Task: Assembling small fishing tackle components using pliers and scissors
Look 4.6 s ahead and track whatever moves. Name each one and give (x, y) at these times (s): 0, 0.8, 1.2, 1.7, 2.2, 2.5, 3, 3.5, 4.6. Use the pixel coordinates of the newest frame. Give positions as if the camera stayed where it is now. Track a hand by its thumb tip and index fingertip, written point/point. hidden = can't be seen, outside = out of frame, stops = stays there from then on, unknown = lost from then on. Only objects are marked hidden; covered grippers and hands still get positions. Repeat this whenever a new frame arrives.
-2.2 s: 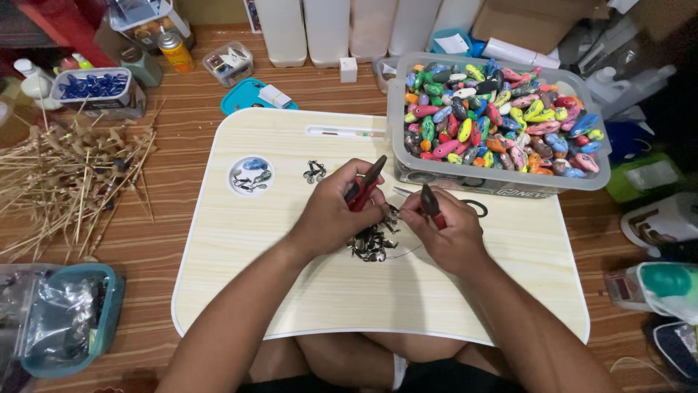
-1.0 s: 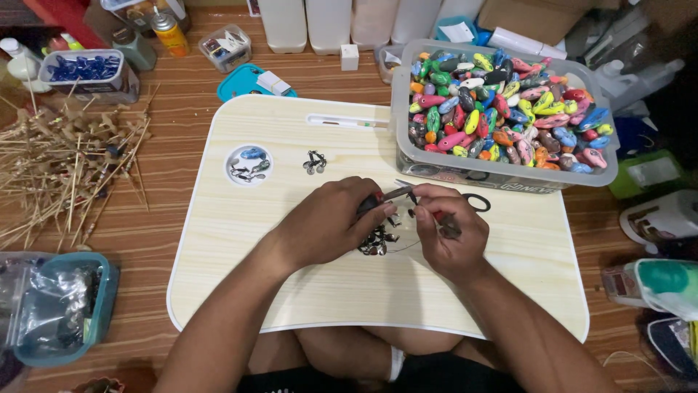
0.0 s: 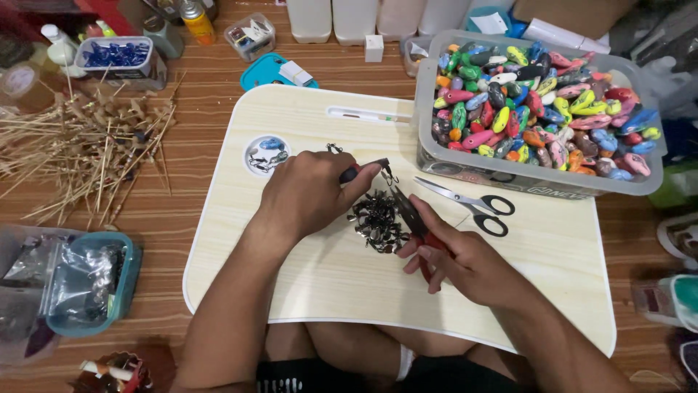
short pliers with red and black handles: (356, 171) (371, 180) (379, 178) (379, 176) (364, 169) (362, 168) (381, 174) (392, 171) (384, 164)
red-handled needle-nose pliers: (419, 227) (419, 221) (427, 219) (425, 215) (417, 220) (425, 218) (460, 189) (494, 178) (479, 188)
small fishing hook with swivel and blade: (390, 175) (405, 179) (416, 179) (415, 175) (398, 171) (397, 168) (419, 176) (446, 196) (411, 194)
left hand: (375, 169)/(348, 182) (390, 181)/(367, 187) (398, 180)/(376, 186) (397, 177)/(378, 182) (382, 168)/(355, 176) (382, 164)/(356, 176) (404, 169)/(377, 187) (422, 189)/(422, 158) (408, 190)/(404, 188)
right hand: (427, 247)/(411, 195) (425, 235)/(416, 185) (434, 235)/(429, 185) (427, 234)/(427, 181) (419, 238)/(416, 186) (428, 232)/(426, 181) (423, 192)/(431, 188) (475, 189)/(465, 194) (474, 209)/(469, 175)

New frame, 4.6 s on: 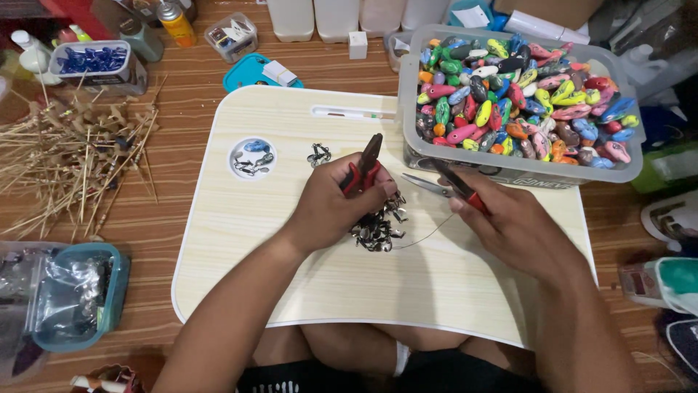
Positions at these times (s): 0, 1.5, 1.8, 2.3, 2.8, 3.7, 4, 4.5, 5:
short pliers with red and black handles: (364, 169) (371, 182) (378, 189) (350, 159) (312, 142) (350, 183) (352, 191) (356, 186) (358, 186)
red-handled needle-nose pliers: (461, 187) (449, 210) (451, 210) (440, 199) (446, 195) (456, 182) (448, 180) (462, 194) (452, 208)
small fishing hook with swivel and blade: (393, 198) (398, 211) (400, 216) (371, 185) (325, 160) hidden hidden hidden hidden
left hand: (389, 193)/(386, 192) (398, 196)/(391, 195) (408, 202)/(395, 201) (372, 166)/(361, 169) (317, 155)/(310, 148) (343, 199)/(350, 189) (345, 218)/(348, 204) (348, 219)/(358, 202) (350, 212)/(360, 201)
right hand: (457, 208)/(451, 174) (461, 214)/(460, 203) (459, 201)/(468, 199) (455, 210)/(451, 193) (446, 206)/(448, 195) (454, 202)/(445, 185) (454, 208)/(443, 201) (463, 215)/(451, 197) (460, 225)/(445, 200)

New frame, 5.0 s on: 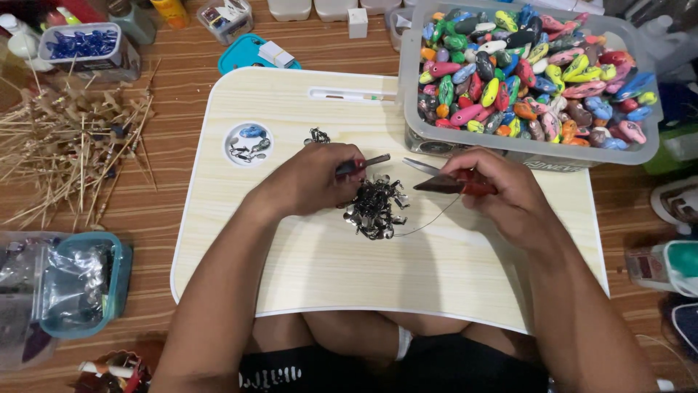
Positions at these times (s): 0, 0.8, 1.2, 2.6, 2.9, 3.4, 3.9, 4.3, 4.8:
short pliers with red and black handles: (357, 165) (354, 166) (352, 166) (378, 177) (380, 176) (374, 159) (365, 149) (364, 145) (369, 150)
red-handled needle-nose pliers: (454, 186) (531, 303) (527, 282) (497, 186) (481, 143) (455, 143) (448, 156) (446, 154) (459, 151)
small fishing hook with swivel and blade: hidden hidden hidden hidden hidden (403, 200) (399, 177) (401, 177) (405, 179)
left hand: (349, 191)/(359, 180) (350, 186)/(353, 177) (348, 183)/(352, 175) (366, 187)/(376, 174) (368, 188)/(375, 179) (380, 187)/(378, 169) (390, 175)/(389, 164) (392, 168)/(386, 158) (396, 170)/(390, 161)
right hand: (462, 203)/(446, 177) (484, 281)/(482, 273) (516, 274)/(489, 293) (497, 215)/(467, 191) (470, 188)/(452, 165) (417, 183)/(423, 169) (408, 191)/(412, 174) (402, 196)/(411, 174) (404, 197)/(414, 176)

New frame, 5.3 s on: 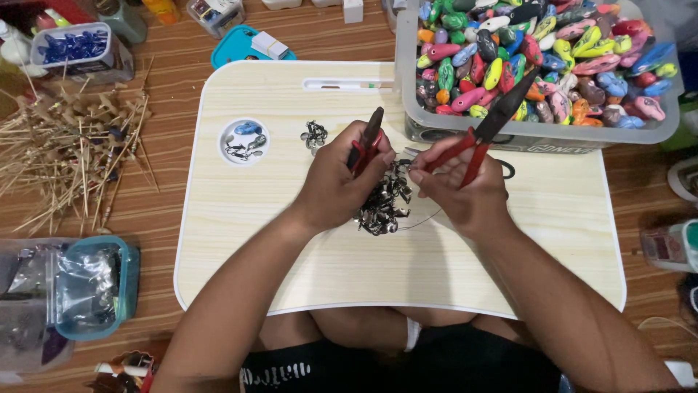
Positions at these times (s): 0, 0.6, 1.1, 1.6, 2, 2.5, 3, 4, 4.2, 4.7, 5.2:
short pliers with red and black handles: (366, 143) (361, 142) (359, 148) (375, 164) (371, 164) (374, 156) (376, 160) (369, 153) (364, 153) (352, 143) (333, 127)
red-handled needle-nose pliers: (481, 135) (476, 151) (470, 162) (487, 153) (480, 157) (449, 193) (443, 184) (465, 167) (459, 170) (436, 190) (442, 153)
small fishing hook with swivel and blade: (402, 166) (403, 163) (406, 158) (415, 157) (412, 160) (413, 163) (417, 157) (410, 162) (405, 169) (395, 174) (379, 164)
left hand: (389, 157)/(387, 153) (389, 157)/(382, 152) (388, 157)/(380, 152) (393, 166)/(389, 156) (378, 187)/(375, 171) (401, 169)/(399, 170) (409, 173)/(406, 163) (403, 162)/(402, 146) (401, 167)/(394, 152) (388, 161)/(381, 140) (371, 154)/(365, 131)
right hand: (416, 180)/(429, 163) (411, 179)/(420, 167) (418, 167)/(420, 159) (422, 169)/(429, 160) (419, 167)/(425, 162) (420, 163)/(427, 150) (408, 177)/(413, 169) (421, 179)/(415, 176) (416, 185)/(411, 182) (405, 188)/(403, 182) (432, 170)/(430, 162)

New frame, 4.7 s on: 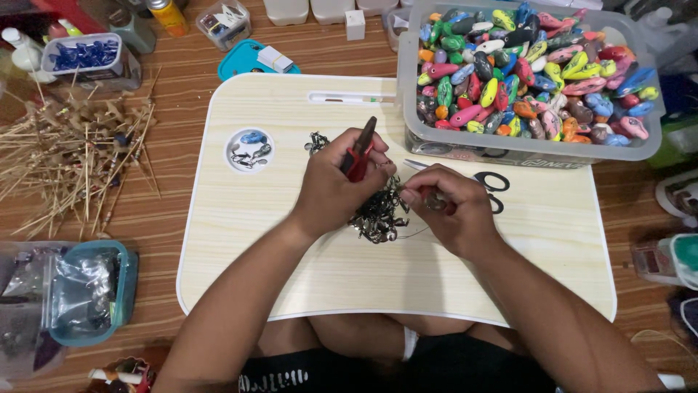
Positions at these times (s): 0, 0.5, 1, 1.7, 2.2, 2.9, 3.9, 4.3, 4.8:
short pliers with red and black handles: (359, 152) (342, 136) (322, 128) (330, 130) (323, 174) (263, 192) stops
red-handled needle-nose pliers: (435, 200) (441, 164) (410, 194) (421, 182) (426, 178) (409, 199) (407, 220) (420, 181) (440, 183)
small fishing hook with swivel and blade: (396, 183) (381, 174) (375, 157) (392, 137) (397, 137) (382, 165) (381, 194) (377, 161) (400, 186)
left hand: (389, 171)/(383, 151) (373, 163)/(369, 142) (362, 140)/(353, 127) (344, 145)/(344, 140) (325, 190)/(305, 171) (365, 150)/(389, 149) (373, 179)/(378, 179) (369, 149)/(375, 144) (394, 177)/(395, 165)
right hand: (405, 197)/(404, 191) (432, 180)/(429, 172) (420, 213)/(402, 214) (432, 202)/(410, 209) (434, 196)/(415, 203) (415, 222)/(401, 226) (399, 257)/(399, 255) (404, 212)/(396, 196) (404, 199)/(409, 190)

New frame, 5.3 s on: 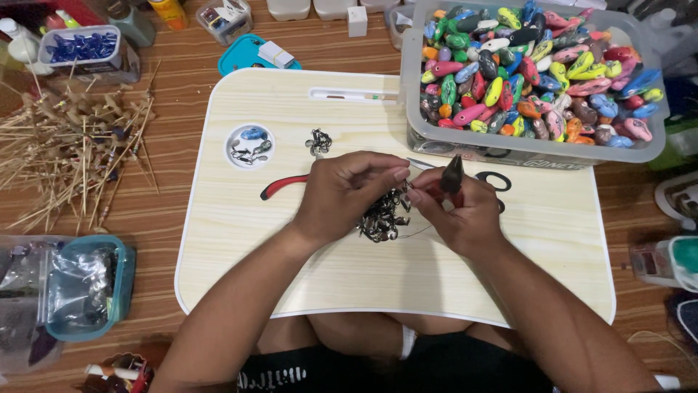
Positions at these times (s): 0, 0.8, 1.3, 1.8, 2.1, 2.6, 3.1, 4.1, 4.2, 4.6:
red-handled needle-nose pliers: (452, 181) (406, 191) (409, 187) (416, 180) (449, 160) (457, 176) (462, 138) (438, 171) stops
small fishing hook with swivel and blade: (406, 186) (371, 144) (371, 142) (372, 139) (400, 164) (409, 169) (410, 165) (392, 155) stops
left hand: (398, 175)/(402, 164) (364, 129)/(364, 114) (366, 130)/(368, 118) (361, 125)/(362, 112) (384, 152)/(386, 138) (397, 166)/(398, 150) (402, 186)/(393, 173) (388, 168)/(404, 143) (386, 166)/(403, 142) (382, 171)/(398, 146)
right hand: (414, 196)/(417, 185) (419, 206)/(390, 195) (411, 219)/(393, 201) (417, 217)/(400, 193) (410, 181)/(416, 166) (413, 181)/(416, 173) (431, 164)/(431, 149) (454, 193)/(438, 169) (452, 194)/(435, 170) (447, 194)/(432, 168)

